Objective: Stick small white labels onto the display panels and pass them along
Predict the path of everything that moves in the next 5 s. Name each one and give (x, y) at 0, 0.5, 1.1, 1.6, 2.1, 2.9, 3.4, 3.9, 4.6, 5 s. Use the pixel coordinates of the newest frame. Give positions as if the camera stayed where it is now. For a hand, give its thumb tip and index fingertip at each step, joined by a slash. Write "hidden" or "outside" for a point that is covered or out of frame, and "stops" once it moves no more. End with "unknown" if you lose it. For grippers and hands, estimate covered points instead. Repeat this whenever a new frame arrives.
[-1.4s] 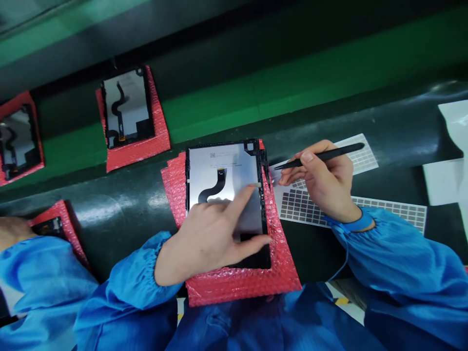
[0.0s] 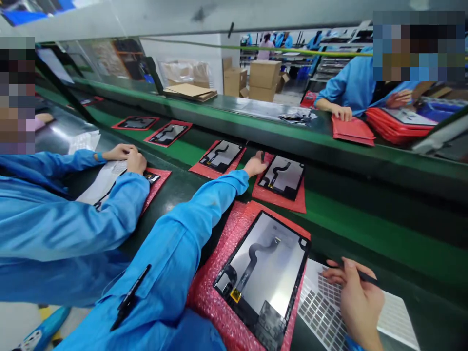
black tweezers: (355, 272) (352, 271) (351, 271) (349, 272) (383, 287) (359, 299) (350, 281) (351, 279) (271, 222) (268, 220)
display panel on red bubble wrap: (282, 175) (272, 178) stops
display panel on red bubble wrap: (222, 155) (224, 149) (227, 139) (245, 256) (243, 256) (248, 259) (253, 261) (258, 259) stops
right hand: (342, 257)/(343, 263) (340, 254)/(340, 261) (342, 255)/(339, 262) (345, 257)/(339, 262) (366, 267)/(360, 269) (339, 284)/(340, 289) (331, 267)/(333, 275) (336, 266)/(340, 276) (260, 214)/(263, 221) (255, 213)/(259, 220)

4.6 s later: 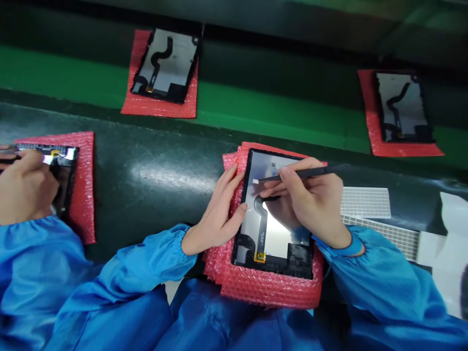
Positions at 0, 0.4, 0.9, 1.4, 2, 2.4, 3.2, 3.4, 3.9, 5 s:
black tweezers: (298, 175) (287, 170) (287, 169) (286, 170) (425, 201) (365, 225) (356, 218) (360, 217) (357, 197) (354, 195)
left hand: (246, 206)/(248, 173) (245, 206)/(247, 171) (246, 206)/(246, 175) (242, 207)/(248, 184) (242, 206)/(253, 186) (253, 212)/(262, 186) (298, 251)/(309, 240) (302, 242)/(306, 221) (302, 241)/(309, 219) (302, 238)/(308, 208)
right hand: (278, 167)/(282, 174) (266, 164)/(270, 171) (264, 165)/(268, 171) (263, 165)/(264, 173) (408, 183)/(398, 195) (344, 220)/(343, 220) (336, 212)/(337, 215) (341, 211)/(341, 215) (342, 192)/(336, 198) (337, 191)/(336, 196)

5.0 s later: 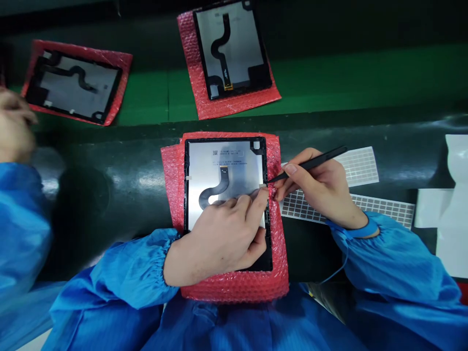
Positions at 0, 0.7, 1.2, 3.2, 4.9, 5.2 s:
black tweezers: (306, 165) (336, 149) (333, 148) (331, 150) (329, 190) (326, 190)
display panel on red bubble wrap: (227, 203) (228, 206) (233, 215) (230, 28) stops
display panel on red bubble wrap: (230, 50) (230, 50) (230, 50) hidden (228, 205) (228, 204)
left hand: (259, 226)/(265, 190) (188, 198)/(176, 204) (180, 199)/(178, 203) unknown
right hand: (284, 165)/(290, 170) (318, 139)/(319, 145) (315, 141)/(320, 143) (318, 141)/(315, 147) (307, 188)/(309, 191) (304, 186)/(307, 191)

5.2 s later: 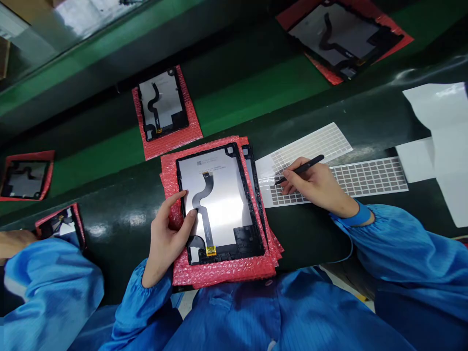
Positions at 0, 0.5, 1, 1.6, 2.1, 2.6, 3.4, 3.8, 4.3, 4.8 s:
black tweezers: (300, 170) (298, 172) (298, 173) (295, 176) (298, 155) (268, 153) (269, 154) (267, 155) (298, 144) (297, 144)
left hand: (193, 210)/(186, 193) (193, 209)/(186, 192) (194, 209)/(186, 192) (194, 210)/(186, 192) (231, 227)/(228, 196) (256, 221)/(247, 190) (257, 219)/(247, 186) (256, 219)/(246, 184) (255, 219)/(242, 180) (255, 217)/(241, 181)
right hand: (279, 172)/(287, 176) (277, 176)/(284, 178) (276, 178)/(285, 179) (275, 183)/(282, 184) (281, 155)/(288, 161) (252, 157)/(259, 161) (251, 158)/(257, 163) (250, 159)/(256, 163) (278, 150)/(288, 150) (275, 149)/(286, 150)

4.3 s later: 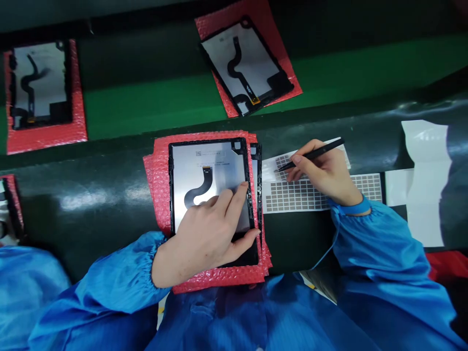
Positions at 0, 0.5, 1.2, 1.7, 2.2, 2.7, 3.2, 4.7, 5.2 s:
black tweezers: (311, 155) (307, 153) (315, 143) (186, 153) (189, 152) (190, 152) (189, 151) (333, 161) (323, 161)
display panel on red bubble wrap: (212, 201) (212, 201) (212, 201) (212, 201) (212, 201) (212, 201) (212, 201) (228, 64) (169, 69)
left hand: (253, 226)/(245, 183) (253, 225)/(244, 183) (257, 225)/(245, 183) (218, 227)/(214, 185) (216, 220)/(216, 187) (211, 217)/(214, 187) (216, 221)/(214, 197) (204, 37)/(195, 37) unknown
right hand: (290, 157)/(296, 158) (284, 154)/(293, 157) (300, 140)/(306, 148) (161, 156)/(181, 158) (168, 153)/(185, 159) (171, 151)/(186, 158) (169, 152)/(187, 158) (304, 155)/(308, 159) (300, 156)/(302, 159)

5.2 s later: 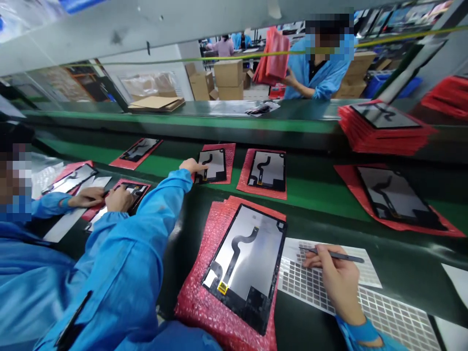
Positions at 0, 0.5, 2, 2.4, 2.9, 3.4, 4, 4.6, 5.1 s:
black tweezers: (333, 254) (340, 252) (324, 237) (322, 234) (330, 233) (245, 208) (242, 208) (241, 208) (262, 207)
display panel with black flex cable: hidden hidden (229, 252) (236, 251) (246, 249) (245, 242) stops
right hand: (313, 242)/(318, 248) (322, 239)/(323, 248) (309, 229)/(313, 236) (308, 226)/(312, 235) (314, 224)/(316, 230) (236, 204)/(239, 209) (233, 207)/(236, 210) (232, 207)/(236, 211) (254, 203)/(255, 207)

